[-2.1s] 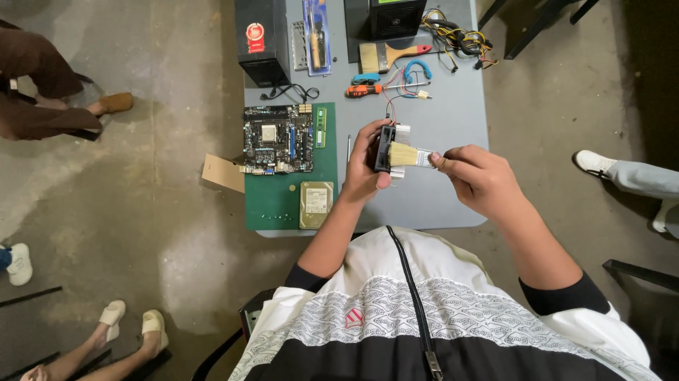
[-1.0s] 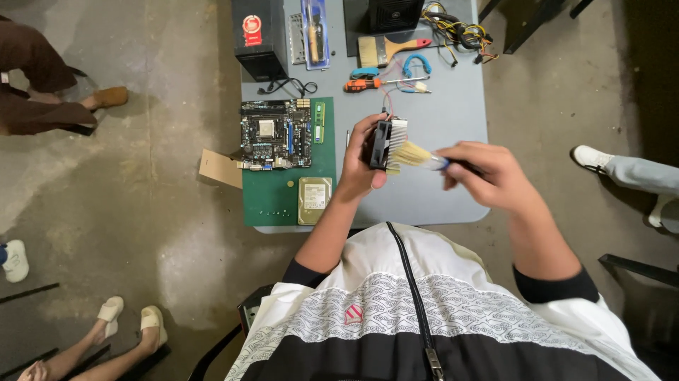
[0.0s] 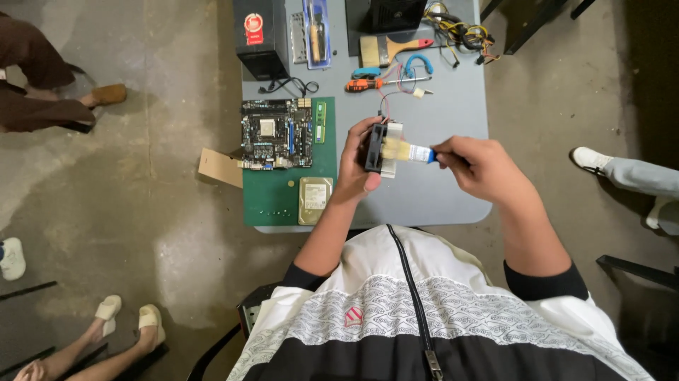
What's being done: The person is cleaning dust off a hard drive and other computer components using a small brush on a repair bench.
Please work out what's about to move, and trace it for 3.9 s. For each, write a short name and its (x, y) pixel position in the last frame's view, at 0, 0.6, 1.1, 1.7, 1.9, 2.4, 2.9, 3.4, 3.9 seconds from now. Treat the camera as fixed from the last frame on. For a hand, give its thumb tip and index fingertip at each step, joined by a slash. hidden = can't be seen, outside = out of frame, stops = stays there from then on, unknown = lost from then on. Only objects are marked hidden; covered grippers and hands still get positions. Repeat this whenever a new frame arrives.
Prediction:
CPU cooler with black fan and aluminium heatsink: (382, 149) (386, 153) (383, 150) (392, 148) (405, 148) (420, 144) (452, 144) (464, 152) (446, 153)
small brush with blue and yellow handle: (429, 155) (444, 159) (444, 160) (458, 160) (454, 157) (497, 150) (505, 153) (525, 159) (506, 153)
left hand: (373, 196)/(380, 120) (376, 190)/(381, 126) (374, 187)/(376, 124) (385, 196)/(386, 120) (397, 195)/(398, 119) (415, 185)/(411, 115) (446, 188)/(442, 116) (462, 199)/(454, 125) (446, 199)/(435, 124)
right hand: (442, 153)/(437, 158) (464, 161)/(452, 158) (469, 164)/(453, 158) (473, 156)/(467, 162) (467, 155)/(464, 159) (506, 153)/(505, 146) (521, 153)/(504, 156) (542, 158)/(525, 162) (522, 149)/(504, 154)

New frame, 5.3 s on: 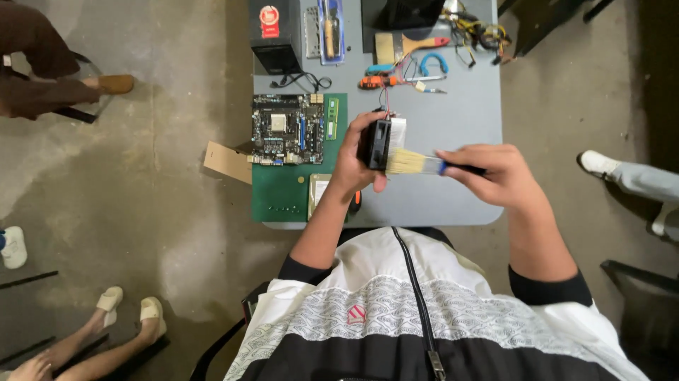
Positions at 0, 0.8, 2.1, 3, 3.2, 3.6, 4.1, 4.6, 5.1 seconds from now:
CPU cooler with black fan and aluminium heatsink: (386, 145) (384, 141) (401, 137) (407, 145) (404, 146) (407, 150) (404, 154) (397, 147) (401, 149)
small brush with blue and yellow handle: (440, 166) (450, 124) (435, 137) (466, 154) (466, 162) (469, 161) (457, 158) (457, 159) (451, 157)
left hand: (379, 195)/(379, 115) (390, 187)/(383, 114) (402, 148)/(388, 112) (422, 180)/(410, 118) (413, 179)/(405, 120) (415, 178)/(408, 124) (412, 186)/(407, 127) (405, 180)/(398, 122) (408, 177)/(402, 123)
right hand: (445, 170)/(439, 159) (472, 128)/(454, 114) (435, 141)/(430, 145) (471, 162)/(464, 150) (491, 167)/(468, 158) (490, 167)/(472, 156) (480, 159)/(458, 156) (485, 160)/(457, 157) (478, 159)/(454, 154)

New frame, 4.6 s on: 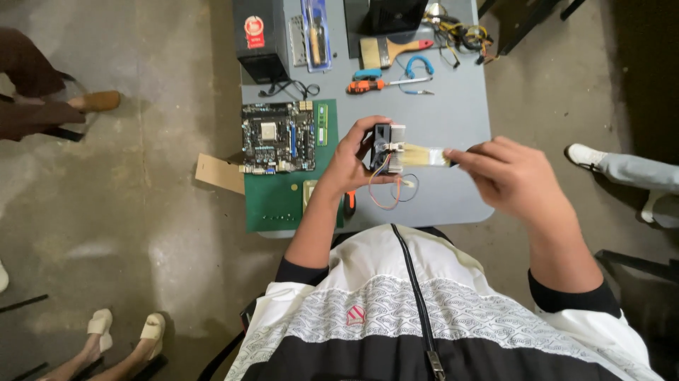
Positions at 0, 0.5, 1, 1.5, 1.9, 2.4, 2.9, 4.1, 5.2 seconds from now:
CPU cooler with black fan and aluminium heatsink: (388, 148) (393, 150) (391, 152) (388, 153) (383, 152) (389, 157) (392, 159) (394, 155) (408, 160)
small brush with blue and yellow handle: (448, 158) (442, 156) (447, 152) (450, 152) (463, 146) (439, 154) (453, 146) (444, 148) (465, 133)
left hand: (398, 181)/(388, 123) (401, 178)/(392, 125) (401, 182)/(392, 128) (397, 183)/(388, 126) (394, 186)/(382, 126) (395, 179)/(390, 132) (399, 194)/(393, 132) (403, 188)/(394, 130) (416, 172)/(421, 157)
right hand: (476, 158)/(448, 155) (469, 157)/(445, 153) (476, 149)/(449, 149) (472, 155)/(450, 149) (494, 147)/(467, 143) (466, 155)/(441, 149) (476, 147)/(456, 143) (463, 149)/(445, 145) (462, 142)/(432, 132)

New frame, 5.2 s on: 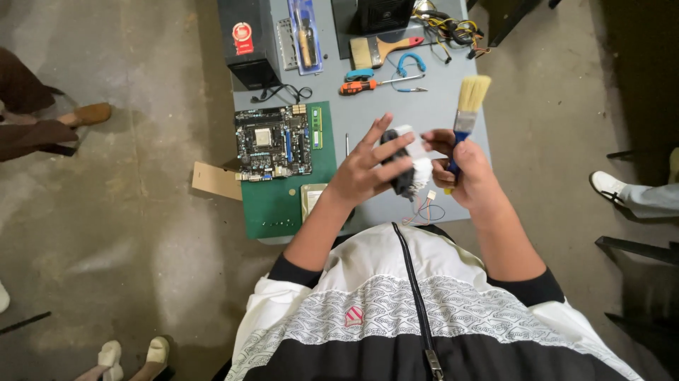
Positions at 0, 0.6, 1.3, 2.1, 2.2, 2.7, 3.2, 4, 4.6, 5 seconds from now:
CPU cooler with black fan and aluminium heatsink: (406, 163) (416, 155) (391, 155) (377, 164) (377, 167) (376, 168) (384, 172) (390, 178) (415, 168) (428, 160)
small brush with blue and yellow handle: (462, 133) (441, 137) (443, 162) (421, 175) (434, 176) (439, 171) (431, 178) (434, 179) (464, 170) (488, 163)
left hand: (414, 175)/(419, 161) (392, 183)/(412, 135) (405, 185)/(393, 130) (388, 196)/(377, 140) (388, 196)/(380, 144) (387, 198)/(378, 143) (394, 207)/(383, 149) (402, 212)/(389, 154) (428, 204)/(415, 144) (443, 195)/(426, 135)
right hand: (459, 142)/(429, 133) (438, 138)/(421, 151) (446, 172)/(443, 156) (427, 177)/(416, 172) (447, 180)/(428, 166) (454, 174)/(437, 168) (441, 179)/(433, 180) (441, 180)/(432, 179) (475, 175)/(467, 173) (499, 166)/(489, 164)

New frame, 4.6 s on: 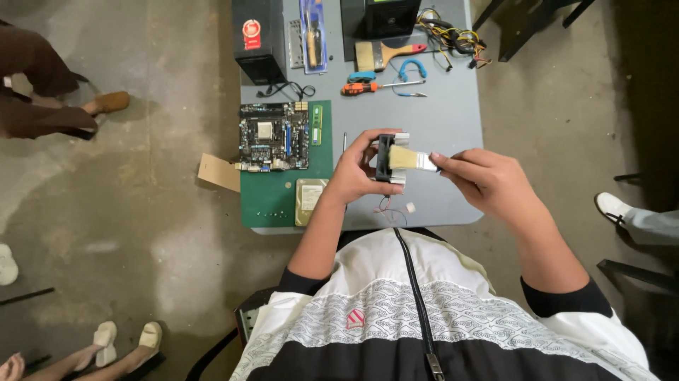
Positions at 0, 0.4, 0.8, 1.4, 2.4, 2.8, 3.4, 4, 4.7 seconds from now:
CPU cooler with black fan and aluminium heatsink: (392, 159) (408, 151) (423, 150) (433, 152) (392, 137) (400, 153) (351, 146) (344, 132) (364, 143)
small brush with blue and yellow handle: (436, 162) (460, 157) (478, 150) (491, 140) (463, 139) (455, 154) (422, 139) (409, 144) (435, 146)
left hand: (402, 194)/(394, 135) (417, 186)/(404, 128) (430, 187)/(418, 129) (438, 185)/(432, 128) (401, 175)/(388, 114) (407, 184)/(403, 135) (355, 172)/(352, 129) (359, 148)/(341, 116) (376, 138)/(360, 128)
right hand: (447, 168)/(438, 165) (471, 160)/(460, 157) (485, 152)/(477, 149) (504, 143)/(490, 135) (471, 146)/(462, 139) (474, 158)/(453, 150) (430, 149)/(423, 133) (416, 151)/(411, 147) (444, 151)/(436, 152)

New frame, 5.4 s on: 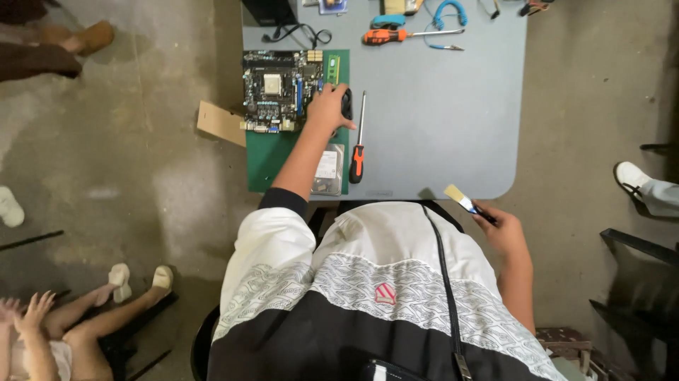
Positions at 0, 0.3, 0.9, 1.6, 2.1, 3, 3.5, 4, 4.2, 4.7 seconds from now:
CPU cooler with black fan and aluminium heatsink: (339, 104) (333, 121) (333, 124) (329, 128) stops
small brush with blue and yellow handle: (473, 207) (474, 211) (471, 201) (461, 181) (462, 187) (450, 163) (429, 159) (445, 152) (440, 157) (437, 162)
3.5-inch hard drive: (329, 169) (329, 169) (329, 169) (322, 169) (321, 176) (361, 160) (404, 162) (398, 169) (397, 168) (403, 162)
left hand: (354, 129)/(346, 89) (346, 144)/(342, 108) (345, 145)/(342, 110) (344, 168)/(292, 150) (343, 173)/(287, 157) (326, 128)/(378, 122) (381, 139)/(411, 132) (375, 136)/(412, 129) (375, 132)/(410, 126) (379, 132)/(411, 126)
right hand: (470, 215)/(472, 202) (473, 219)/(475, 206) (470, 209)/(471, 193) (464, 194)/(465, 186) (465, 199)/(464, 189) (477, 168)/(487, 166) (443, 171)/(437, 171) (467, 166)/(463, 168) (459, 172)/(455, 172) (462, 172)/(458, 172)

